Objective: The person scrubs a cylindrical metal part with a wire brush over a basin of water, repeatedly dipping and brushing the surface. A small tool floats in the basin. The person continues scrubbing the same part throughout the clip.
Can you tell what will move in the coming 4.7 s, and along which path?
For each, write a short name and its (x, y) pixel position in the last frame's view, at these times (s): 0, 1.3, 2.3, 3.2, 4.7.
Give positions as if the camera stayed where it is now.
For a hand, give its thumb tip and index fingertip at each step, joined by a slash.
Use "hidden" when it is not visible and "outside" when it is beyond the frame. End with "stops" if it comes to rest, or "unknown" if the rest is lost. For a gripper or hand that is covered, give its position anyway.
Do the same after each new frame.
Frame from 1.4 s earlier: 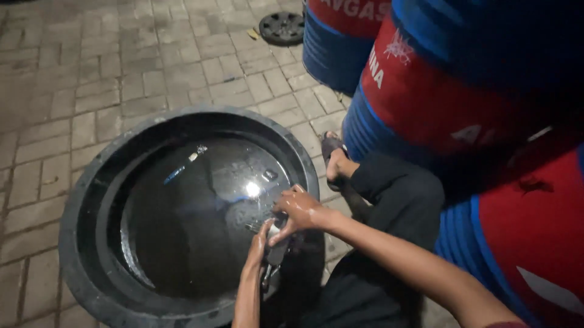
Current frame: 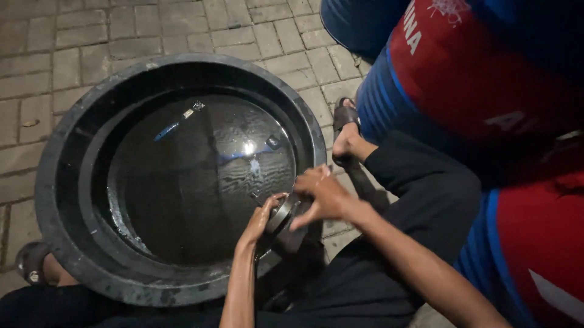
dark-handled wire brush: (306, 211) (307, 202) (313, 187) (309, 184) (311, 174)
left hand: (272, 195)/(288, 196) (283, 187)/(286, 201) (285, 192)/(289, 207) stops
right hand: (294, 231)/(298, 196) (297, 221)/(298, 187) (306, 207)/(312, 174) (303, 200)/(309, 171) (308, 186)/(315, 165)

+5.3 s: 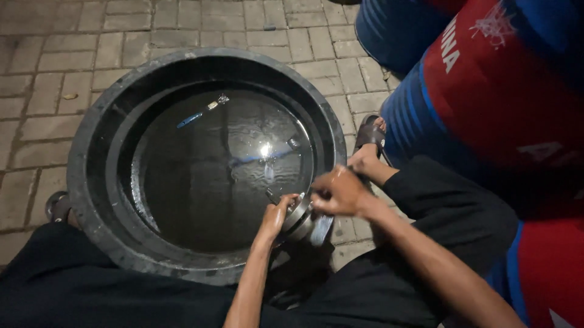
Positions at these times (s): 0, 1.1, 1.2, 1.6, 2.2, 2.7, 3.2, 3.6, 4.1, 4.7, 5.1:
dark-handled wire brush: (328, 210) (337, 183) (343, 167) (339, 175) (336, 190) (335, 190) (328, 212) (335, 186) (324, 205) (319, 225) (325, 218)
right hand: (309, 201)/(318, 199) (328, 170)/(330, 170) (337, 158)/(340, 161) (334, 162)/(335, 159) (330, 175)/(335, 180) (328, 175)/(329, 180) (317, 197)/(317, 199) (325, 171)/(330, 174) (313, 192)/(309, 193) (304, 209)/(308, 209) (310, 201)/(307, 202)

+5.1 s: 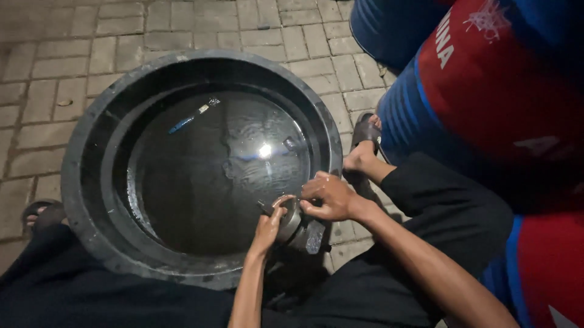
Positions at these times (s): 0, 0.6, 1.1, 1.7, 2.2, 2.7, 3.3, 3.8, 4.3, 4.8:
dark-handled wire brush: (318, 221) (317, 222) (319, 214) (329, 190) (323, 191) (319, 208) (304, 236) (303, 235) (305, 232) (307, 226)
left hand: (286, 201)/(295, 204) (286, 201)/(295, 209) (285, 198)/(294, 206) (284, 205)/(286, 212) (287, 199)/(295, 210) (285, 201)/(293, 206) (285, 195)/(293, 205) (283, 203)/(290, 211) (283, 209)/(291, 209) (288, 196)/(296, 205)
right hand: (302, 204)/(300, 206) (299, 208)/(305, 207) (302, 202)/(312, 203) (316, 179)/(327, 180) (310, 185)/(317, 172) (302, 195)/(312, 191) (282, 231)/(295, 221) (278, 229)/(290, 217) (282, 226)/(296, 217) (289, 216)/(300, 210)

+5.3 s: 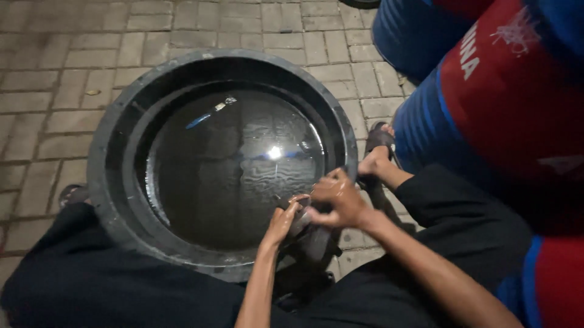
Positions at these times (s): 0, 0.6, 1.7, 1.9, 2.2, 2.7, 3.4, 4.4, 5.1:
dark-handled wire brush: (324, 224) (339, 197) (338, 189) (319, 226) (337, 193) (333, 200) (318, 225) (323, 222) (335, 199)
right hand: (306, 212)/(315, 207) (325, 186)/(337, 184) (323, 180)/(335, 177) (293, 224)/(310, 214) (323, 182)/(336, 181) (317, 187)/(330, 186) (302, 217)/(313, 207) (310, 213)/(319, 204) (323, 187)/(332, 184)

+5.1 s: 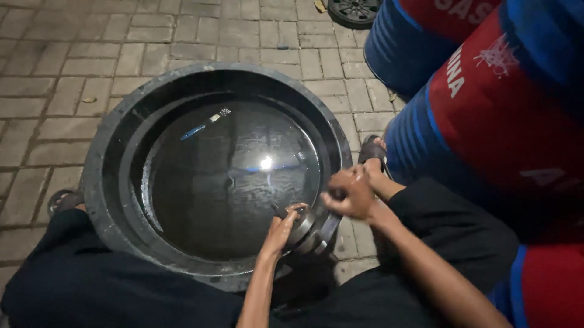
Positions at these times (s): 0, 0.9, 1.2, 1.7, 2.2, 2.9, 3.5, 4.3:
dark-handled wire brush: (335, 208) (340, 202) (333, 215) (338, 204) (341, 197) (338, 185) (338, 215) (325, 234)
right hand: (324, 196)/(332, 194) (331, 189)/(339, 189) (323, 200)/(332, 201) (328, 188)/(335, 191) (335, 183)/(340, 182) (351, 172)/(343, 176) (328, 207)/(323, 205) (319, 225)/(317, 223)

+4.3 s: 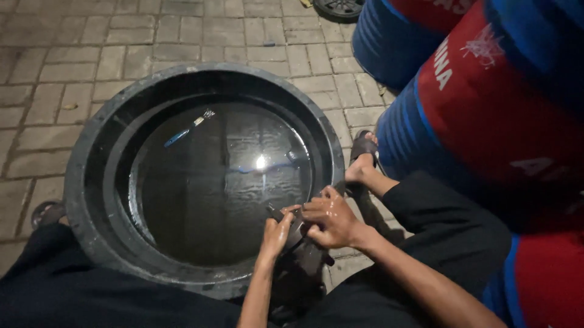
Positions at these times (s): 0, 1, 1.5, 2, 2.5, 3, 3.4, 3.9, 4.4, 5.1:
dark-handled wire brush: (318, 237) (322, 219) (326, 209) (332, 201) (331, 201) (329, 206) (334, 199) (331, 202) (331, 203) (321, 226)
right hand: (311, 228)/(308, 226) (316, 207)/(317, 208) (321, 199)/(321, 200) (327, 197)/(323, 194) (324, 192)/(322, 191) (322, 197)/(321, 198) (329, 188)/(329, 192) (325, 192)/(329, 199) (326, 194)/(326, 196) (313, 216)/(314, 219)

